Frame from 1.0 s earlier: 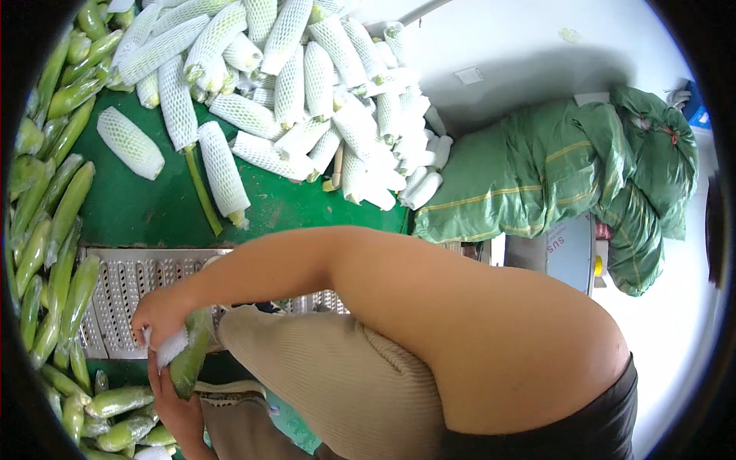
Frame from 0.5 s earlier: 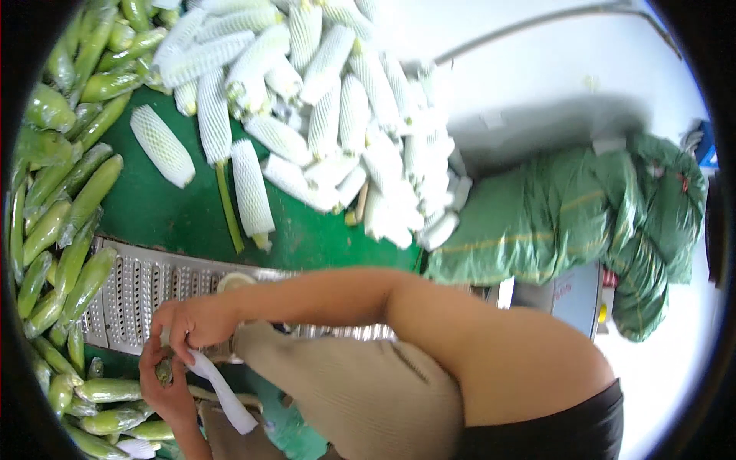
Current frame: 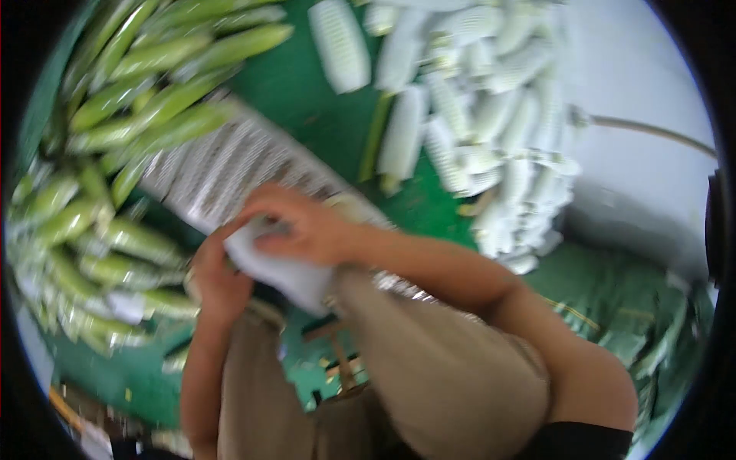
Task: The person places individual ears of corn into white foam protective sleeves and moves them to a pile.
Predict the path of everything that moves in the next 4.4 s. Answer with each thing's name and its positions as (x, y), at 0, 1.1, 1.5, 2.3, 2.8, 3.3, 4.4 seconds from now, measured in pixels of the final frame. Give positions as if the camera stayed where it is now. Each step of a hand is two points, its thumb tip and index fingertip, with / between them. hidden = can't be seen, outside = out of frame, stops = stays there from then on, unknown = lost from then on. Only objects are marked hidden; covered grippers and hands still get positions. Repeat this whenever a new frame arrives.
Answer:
green plastic-wrapped ear of corn: hidden hidden hidden (253, 247) (253, 272) (227, 273) (514, 212)
white foam net sleeve: (279, 268) (319, 203) (305, 221) (251, 268) (250, 266) (228, 263) (512, 210)
left hand: (244, 254)/(233, 227) (251, 266)/(251, 244) (251, 301)/(240, 261) (217, 241)/(226, 239) (206, 241)/(212, 243) (194, 240)/(202, 238) (193, 330)/(192, 321)
right hand: (257, 251)/(240, 225) (268, 205)/(256, 194) (269, 198)/(256, 205) (254, 206)/(249, 206) (235, 212)/(231, 210) (223, 208)/(221, 208) (549, 219)/(545, 215)

